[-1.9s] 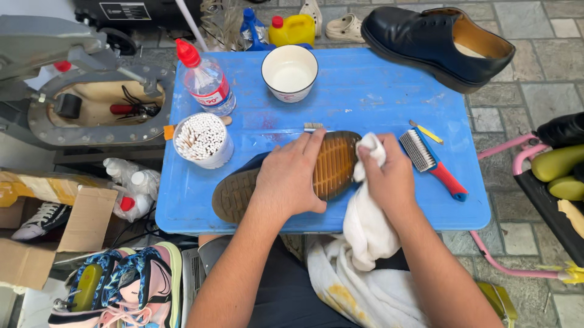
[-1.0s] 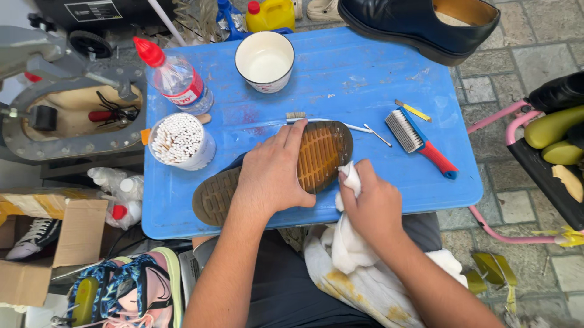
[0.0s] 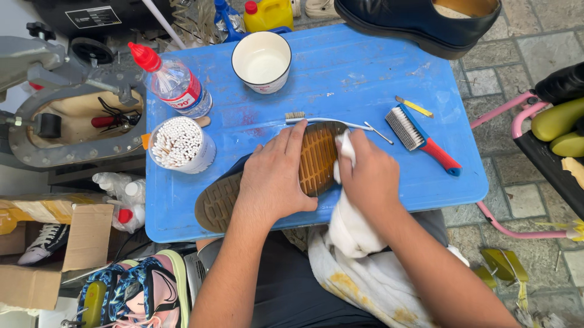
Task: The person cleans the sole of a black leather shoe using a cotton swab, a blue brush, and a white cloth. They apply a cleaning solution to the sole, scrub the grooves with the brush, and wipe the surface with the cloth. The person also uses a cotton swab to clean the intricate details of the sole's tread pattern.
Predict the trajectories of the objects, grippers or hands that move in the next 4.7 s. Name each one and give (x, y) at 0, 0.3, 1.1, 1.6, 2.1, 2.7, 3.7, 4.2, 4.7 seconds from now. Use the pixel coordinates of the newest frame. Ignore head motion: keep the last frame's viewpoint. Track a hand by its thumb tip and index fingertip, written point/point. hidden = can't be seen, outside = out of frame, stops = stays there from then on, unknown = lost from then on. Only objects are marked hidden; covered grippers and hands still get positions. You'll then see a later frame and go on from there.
white stained cloth: (356, 239) (355, 246) (361, 237) (378, 252) (439, 264) (385, 252) stops
cotton swab: hidden hidden hidden hidden hidden hidden hidden (283, 61) (331, 91)
left hand: (310, 203)/(300, 119) (309, 204)/(299, 119) (313, 206)/(294, 117) (313, 205)/(298, 122) (312, 206)/(296, 121) (318, 211)/(310, 120) (322, 211)/(308, 123) (313, 213)/(300, 118) (308, 206)/(286, 132)
right hand: (338, 147)/(351, 146) (342, 161)/(355, 160) (345, 128)/(354, 121) (351, 189)/(353, 171) (515, 216)/(516, 188) (337, 303)/(317, 280) (188, 149)/(192, 144) (288, 56)/(289, 52) (360, 85)/(364, 88)

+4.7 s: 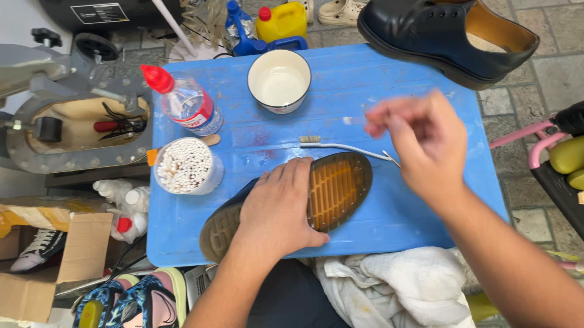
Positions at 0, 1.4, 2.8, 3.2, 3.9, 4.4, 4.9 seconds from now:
black leather shoe with amber sole: (287, 207) (294, 197) stops
cotton swab: (361, 121) (372, 158) (383, 157) (387, 156) (381, 173) (377, 179) (369, 184)
left hand: (323, 241)/(305, 159) (329, 232)/(318, 148) stops
right hand: (396, 119)/(400, 123) (370, 162)/(378, 156) (380, 162)/(395, 161) (385, 161)/(398, 160) (378, 176)/(386, 174) (374, 183)/(380, 180) (372, 189)/(378, 184)

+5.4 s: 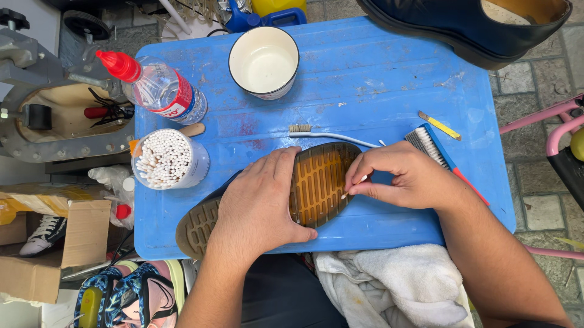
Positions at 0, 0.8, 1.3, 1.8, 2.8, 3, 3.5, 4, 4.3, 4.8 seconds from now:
cotton swab: (354, 187) (344, 198) (346, 195) (351, 183) (342, 193) (339, 205) (332, 211) (327, 204) (327, 206) (318, 212)
right hand: (355, 192)/(356, 186) (346, 202)/(347, 197) (348, 200)/(348, 193) (351, 191)/(351, 186) (345, 201)/(347, 195) (342, 208)/(343, 204) (332, 213)/(322, 205) (335, 202)/(331, 196) (333, 205)/(327, 198) (328, 210)/(324, 203)

